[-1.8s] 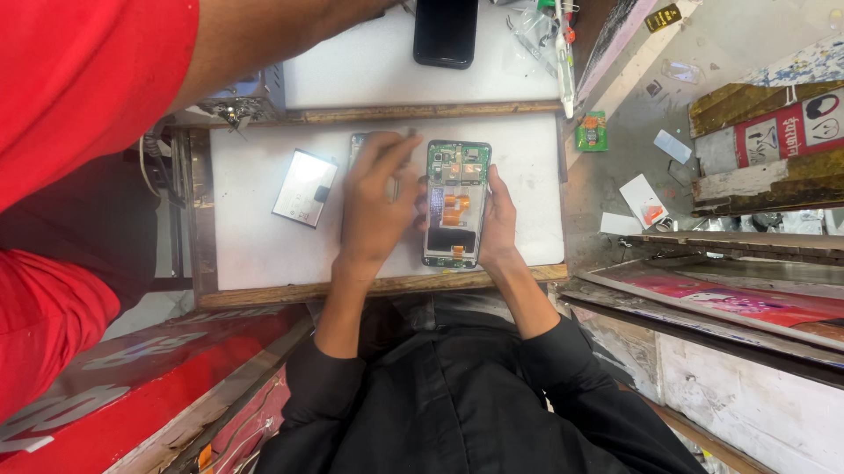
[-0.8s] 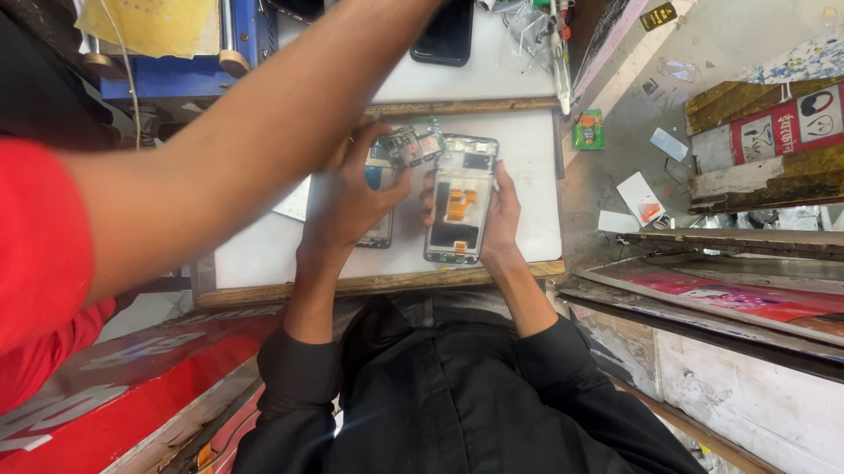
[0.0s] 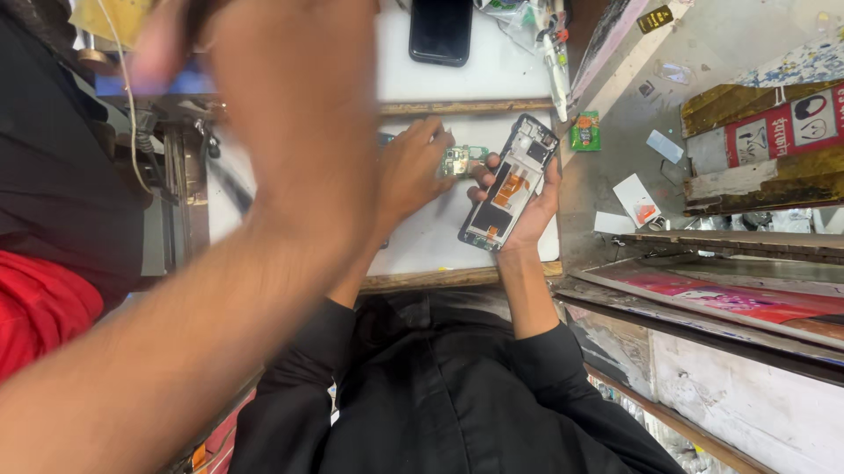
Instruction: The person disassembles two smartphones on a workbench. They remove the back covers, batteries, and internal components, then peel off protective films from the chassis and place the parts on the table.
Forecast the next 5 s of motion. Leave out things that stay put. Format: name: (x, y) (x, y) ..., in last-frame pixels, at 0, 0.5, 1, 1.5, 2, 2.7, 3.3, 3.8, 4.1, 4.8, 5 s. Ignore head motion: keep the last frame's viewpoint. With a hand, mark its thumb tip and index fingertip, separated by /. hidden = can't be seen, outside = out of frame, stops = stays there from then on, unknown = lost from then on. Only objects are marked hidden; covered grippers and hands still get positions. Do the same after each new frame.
phone chassis with orange flex cables: (509, 183) (491, 184) (464, 189) (453, 196) (453, 196) (479, 212) (465, 226) (471, 229) (482, 204) (454, 204) (450, 210)
bare silver phone frame with black rim: (370, 182) (370, 182) (370, 182) (370, 182) (370, 182) (370, 182) (370, 182) (370, 182) (370, 182) (370, 182) (375, 164)
left hand: (451, 180)/(445, 149) (412, 168)/(401, 138) (339, 199)/(340, 182) (343, 189)/(346, 175) (355, 193)/(351, 185) (357, 191)/(348, 178) (354, 188)/(353, 177) (357, 189)/(356, 179) (345, 189)/(345, 180) (407, 186)/(354, 152) (407, 179)/(347, 133)
right hand: (557, 162)/(514, 152) (540, 162)/(483, 147) (512, 158)/(461, 143) (499, 161)/(442, 153) (498, 163)/(438, 157) (547, 206)/(482, 181) (535, 222)/(484, 198) (545, 214)/(498, 189) (546, 178)/(513, 165) (495, 223)/(510, 181) (489, 228)/(501, 183)

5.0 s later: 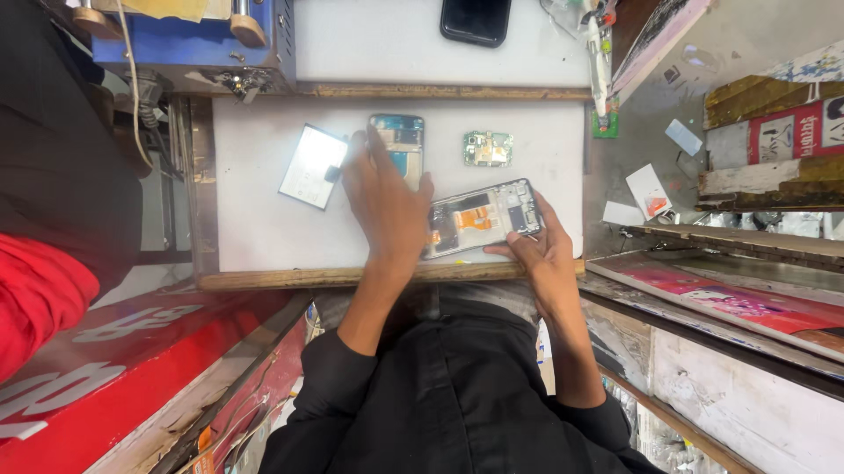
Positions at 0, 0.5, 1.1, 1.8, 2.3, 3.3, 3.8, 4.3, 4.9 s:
phone chassis with orange flex cables: (477, 219) (448, 221) stops
bare silver phone frame with black rim: (398, 161) (394, 134) (505, 236) (509, 254) (510, 280) (499, 277) (501, 279) (484, 252) (488, 258)
irregular blue protective film: (398, 126) (409, 105) (549, 199) (548, 213) (541, 229) (527, 228) (524, 237) (530, 258) (511, 317)
blue protective film patch: (398, 163) (430, 189) (494, 239) (497, 260) (500, 280) (491, 277) hidden hidden (482, 257)
small metal blade: hidden hidden (487, 196) (521, 200) (505, 234) (499, 224) (500, 247) (520, 300) hidden
left hand: (427, 175)/(369, 124) (406, 170)/(375, 109) (471, 229)/(476, 203) (493, 222)/(494, 193) (481, 253)/(488, 232) (480, 235)/(476, 229) (478, 256)/(469, 251) (504, 307)/(487, 296) (472, 302)/(449, 290)
right hand: (511, 233)/(526, 186) (475, 231)/(493, 190) (532, 209)/(519, 187) (526, 217)/(516, 203) (515, 233)/(504, 218) (501, 234)/(491, 210) (495, 250)/(486, 212) (482, 239)/(479, 206) (490, 232)/(487, 193)

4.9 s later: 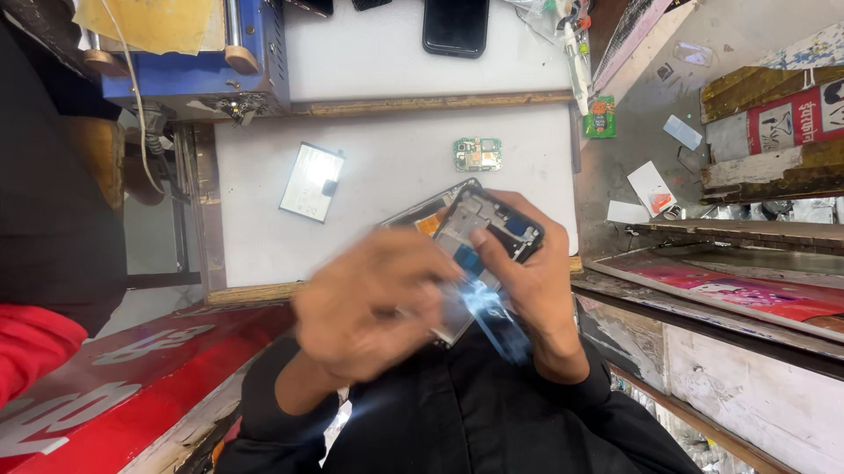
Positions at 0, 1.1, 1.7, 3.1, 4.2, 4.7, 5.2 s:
bare silver phone frame with black rim: (471, 259) (472, 268) (460, 248) (469, 232) (478, 244) (476, 267) (472, 262)
irregular blue protective film: (491, 313) (327, 173) stops
blue protective film patch: (468, 259) (464, 268) (449, 253) hidden hidden (476, 265) (472, 261)
small metal blade: hidden hidden (514, 276) (516, 258) hidden hidden hidden
left hand: (455, 302)/(430, 290) (420, 260)/(416, 246) (505, 286)/(500, 278) (518, 273)/(512, 267) (492, 251)/(480, 237) (315, 189)/(298, 189) (240, 197)/(232, 197)
right hand: (475, 235)/(471, 197) (474, 235)/(472, 199) (459, 243)/(482, 202) (482, 230)/(501, 195) (473, 245)/(482, 209) (485, 240)/(490, 202) (485, 235)/(490, 199)

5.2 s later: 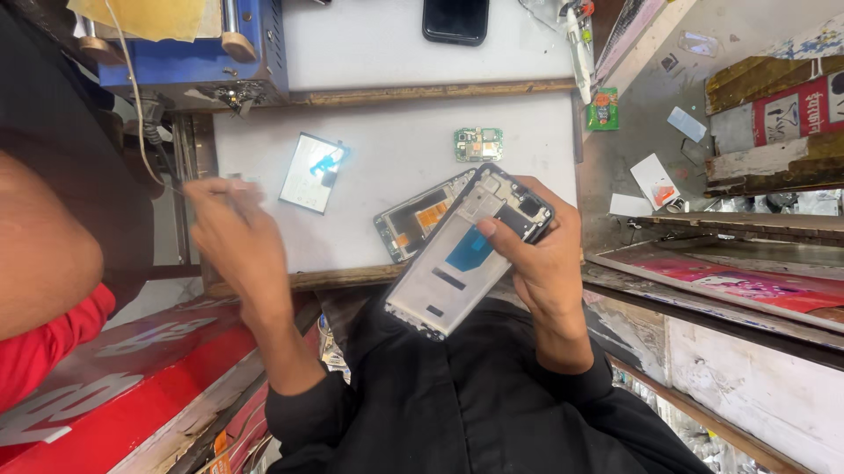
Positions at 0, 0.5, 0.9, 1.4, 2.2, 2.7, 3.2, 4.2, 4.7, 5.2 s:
bare silver phone frame with black rim: (470, 252) (469, 223) (475, 216) (469, 216) (467, 208) (463, 210) (464, 215) (472, 218) stops
blue protective film patch: (470, 250) (468, 221) (476, 214) (471, 215) (462, 214) (457, 217) (455, 219) (453, 236) (390, 210) (314, 208)
small metal blade: hidden hidden hidden hidden (436, 211) (436, 200) hidden hidden hidden (213, 205)
left hand: (237, 187)/(229, 187) (398, 229)/(399, 208) (308, 153)/(319, 153) (288, 164)/(320, 160) (432, 226)/(420, 209) (435, 213)/(420, 201) (436, 208)/(435, 196) (432, 235)/(432, 221) (376, 243)/(381, 234) (226, 206)/(224, 189)
right hand: (482, 224)/(487, 188) (494, 222)/(492, 180) (500, 211)/(499, 172) (492, 210)/(490, 173) (482, 214)/(478, 181) (477, 214)/(472, 181) (477, 213)/(472, 177) (512, 198)/(484, 172) (512, 196)/(486, 168) (518, 187)/(488, 165)

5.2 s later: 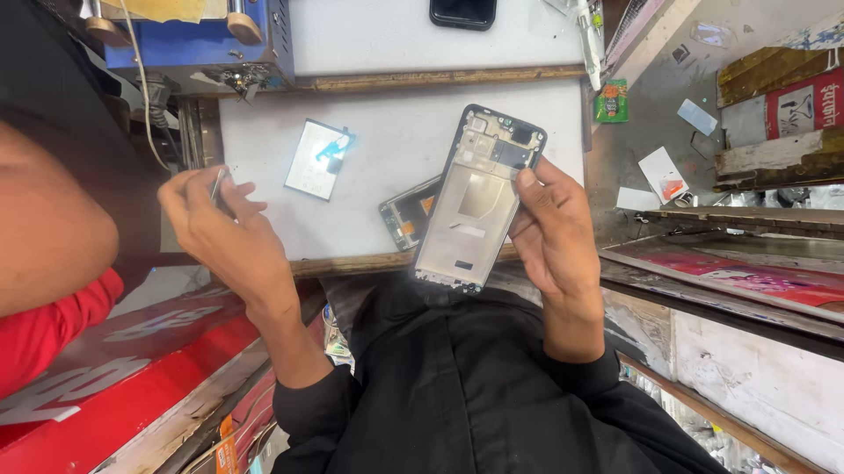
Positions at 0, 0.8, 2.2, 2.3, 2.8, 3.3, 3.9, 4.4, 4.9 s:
bare silver phone frame with black rim: (479, 199) (460, 247) (479, 217) (479, 214) (462, 194) (436, 176) (451, 184) (466, 192) (478, 176)
blue protective film patch: (320, 193) (214, 190) stops
small metal blade: (220, 188) hidden (426, 157) (424, 151) (403, 119) hidden hidden hidden (194, 190)
left hand: (233, 189)/(230, 172) (443, 175)/(449, 164) (422, 171)/(411, 152) (422, 170)/(411, 152) (406, 136)/(389, 111) (378, 122)/(355, 103) (401, 124)/(385, 117) (401, 146)/(380, 126) (206, 175)/(196, 161)
right hand: (526, 171)/(496, 149) (490, 187)/(450, 201) (531, 215)/(471, 192) (531, 212)/(473, 189) (508, 213)/(469, 171) (477, 212)/(452, 154) (482, 221)/(461, 156) (512, 184)/(460, 159) (526, 160)/(465, 117)

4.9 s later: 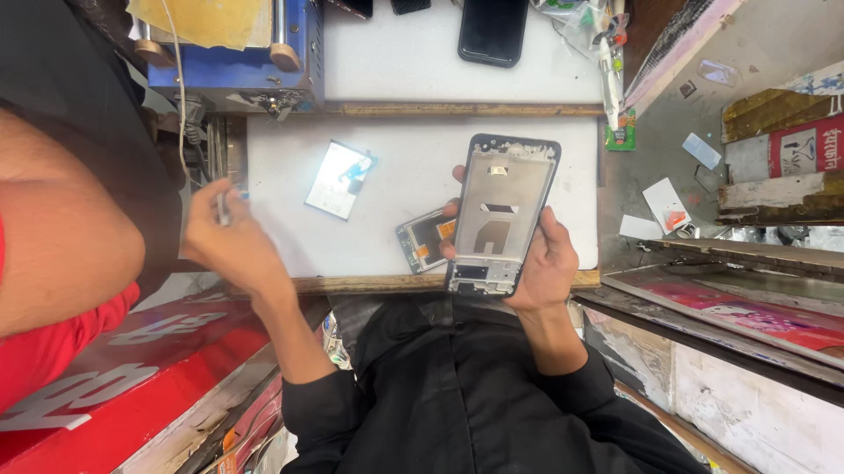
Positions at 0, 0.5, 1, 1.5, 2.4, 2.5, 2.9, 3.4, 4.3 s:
phone chassis with orange flex cables: (429, 240) (429, 240) (429, 240) (429, 240) (460, 230) (458, 230) (457, 239) stops
bare silver phone frame with black rim: (502, 215) (519, 235) (523, 221) (564, 295) (538, 148) (523, 147) (480, 170) (481, 175) (438, 174)
left hand: (235, 194)/(227, 180) (218, 212)/(215, 185) (226, 195)/(234, 209) (253, 201)/(253, 217) (437, 266)/(428, 209) (436, 262)/(432, 208) (410, 245)/(415, 205) (294, 220)/(286, 213) (320, 221)/(311, 222)
right hand: (551, 203)/(493, 157) (539, 281)/(536, 224) (575, 203)/(510, 164) (628, 305)/(571, 289) (589, 143)/(539, 133) (579, 137)/(524, 134) (540, 133)/(493, 153) (556, 141)/(507, 152) (520, 185)/(525, 141)

